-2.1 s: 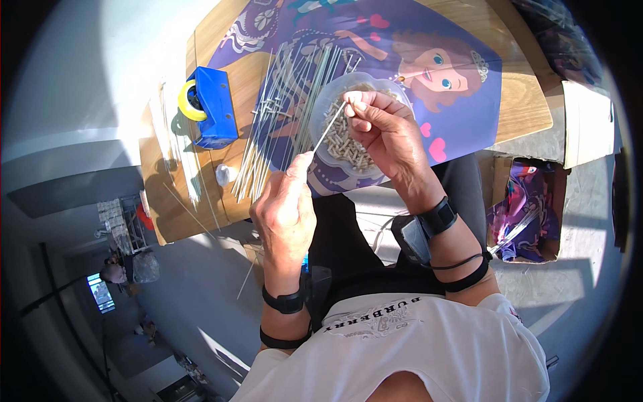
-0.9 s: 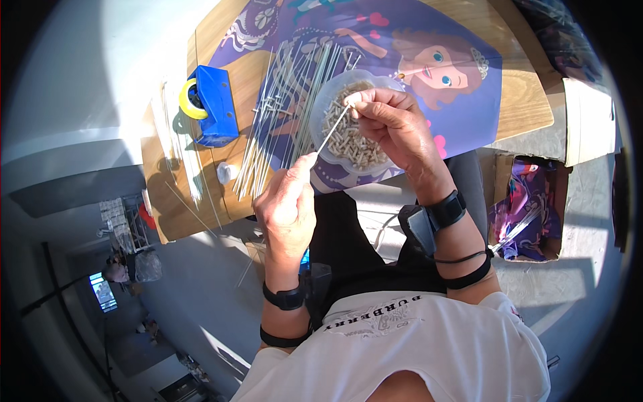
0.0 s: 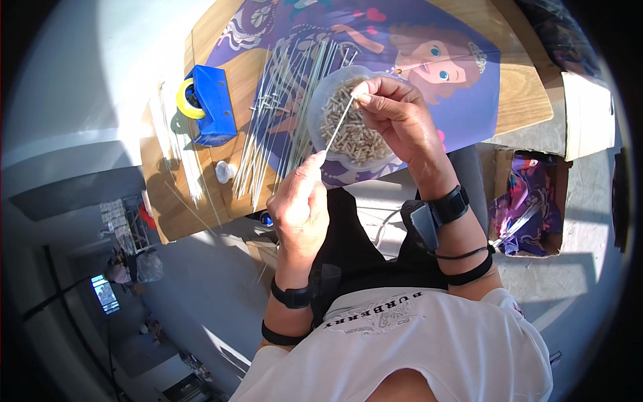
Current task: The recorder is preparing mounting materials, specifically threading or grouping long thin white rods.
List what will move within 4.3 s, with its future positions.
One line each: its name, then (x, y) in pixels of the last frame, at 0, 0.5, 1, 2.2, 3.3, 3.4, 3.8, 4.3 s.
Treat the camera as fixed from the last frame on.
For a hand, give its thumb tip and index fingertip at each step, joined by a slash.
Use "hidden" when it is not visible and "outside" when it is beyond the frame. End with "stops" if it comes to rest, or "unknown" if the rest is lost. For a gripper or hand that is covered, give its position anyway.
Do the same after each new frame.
thin white rod: (312, 176) (329, 184) (320, 175) (327, 162) hidden hidden hidden hidden
thin white rod: hidden hidden hidden hidden (290, 132) (295, 147) (303, 167) (299, 169)
small white plastic connector: (355, 95) (366, 115) (363, 94) (343, 123) hidden hidden hidden hidden
left hand: (313, 176)/(318, 153) (330, 180)/(329, 175) (325, 172)/(321, 174) (331, 168)/(327, 173) (282, 141)/(281, 138) (285, 156)/(284, 154) (309, 159)/(308, 140) (301, 167)/(306, 144)
right hand: (363, 96)/(360, 95) (370, 107)/(365, 107) (376, 94)/(373, 97) (347, 127)/(346, 131) (367, 86)/(359, 88) (371, 83)/(361, 86) (348, 104)/(327, 106) (356, 98)/(347, 102)

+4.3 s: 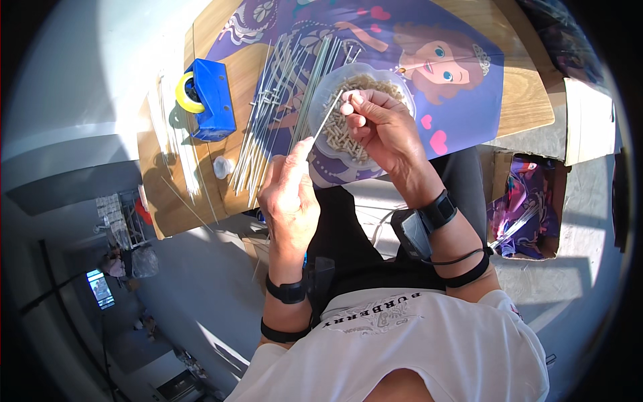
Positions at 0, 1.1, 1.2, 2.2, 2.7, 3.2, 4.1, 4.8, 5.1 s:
thin white rod: (298, 167) (301, 171) (301, 171) (301, 178) (316, 173) (313, 142) hidden hidden hidden
small white plastic connector: (346, 96) (344, 95) (344, 95) (347, 103) (331, 142) (316, 137) hidden hidden hidden
left hand: (301, 164)/(306, 141) (306, 168)/(316, 134) (306, 168)/(316, 134) (307, 171)/(311, 147) (321, 166)/(317, 161) (306, 145)/(307, 149) (278, 124)/(277, 124) (308, 155)/(307, 138) (299, 160)/(300, 141)
right hand: (358, 96)/(348, 99) (352, 96)/(344, 94) (352, 96)/(344, 94) (355, 105)/(351, 103) (338, 137)/(338, 134) (324, 140)/(328, 142) (343, 102)/(345, 110) (347, 101)/(331, 102) (357, 100)/(341, 98)

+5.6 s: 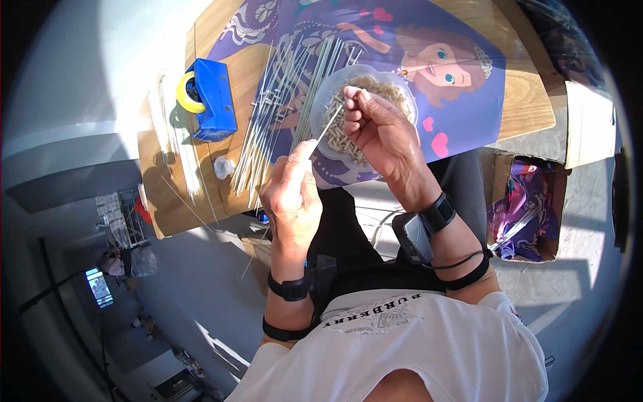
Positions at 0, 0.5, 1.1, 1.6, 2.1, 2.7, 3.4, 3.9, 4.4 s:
thin white rod: (299, 175) (298, 174) (297, 175) (299, 176) (303, 182) (307, 180) (323, 165) (268, 120) hidden
small white plastic connector: (353, 93) (339, 101) (340, 100) (343, 102) (346, 106) (351, 116) (373, 92) hidden hidden
left hand: (305, 166)/(307, 145) (304, 164)/(306, 142) (306, 161)/(313, 132) (307, 163)/(316, 134) (309, 166)/(318, 137) (312, 169)/(310, 152) (328, 165)/(323, 163) (275, 127)/(275, 127) (280, 131)/(258, 116)
right hand: (364, 91)/(346, 93) (354, 99)/(347, 100) (353, 102)/(342, 97) (352, 103)/(343, 99) (352, 105)/(348, 105) (358, 115)/(349, 111) (367, 99)/(370, 108) (346, 130)/(340, 126) (348, 126)/(344, 125)

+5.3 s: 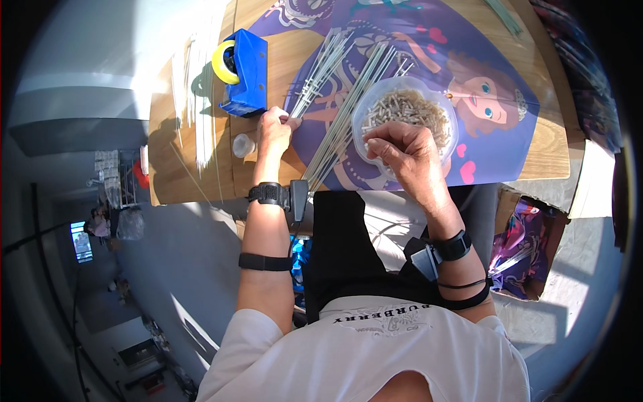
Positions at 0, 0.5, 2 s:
bunch of white rods with connectors: (300, 106) (297, 119) (292, 129)
left hand: (299, 122)/(287, 120) (298, 137)/(286, 131) (300, 142)/(298, 141)
right hand: (376, 144)/(369, 142) (326, 183)/(324, 187) (293, 190)/(294, 182)

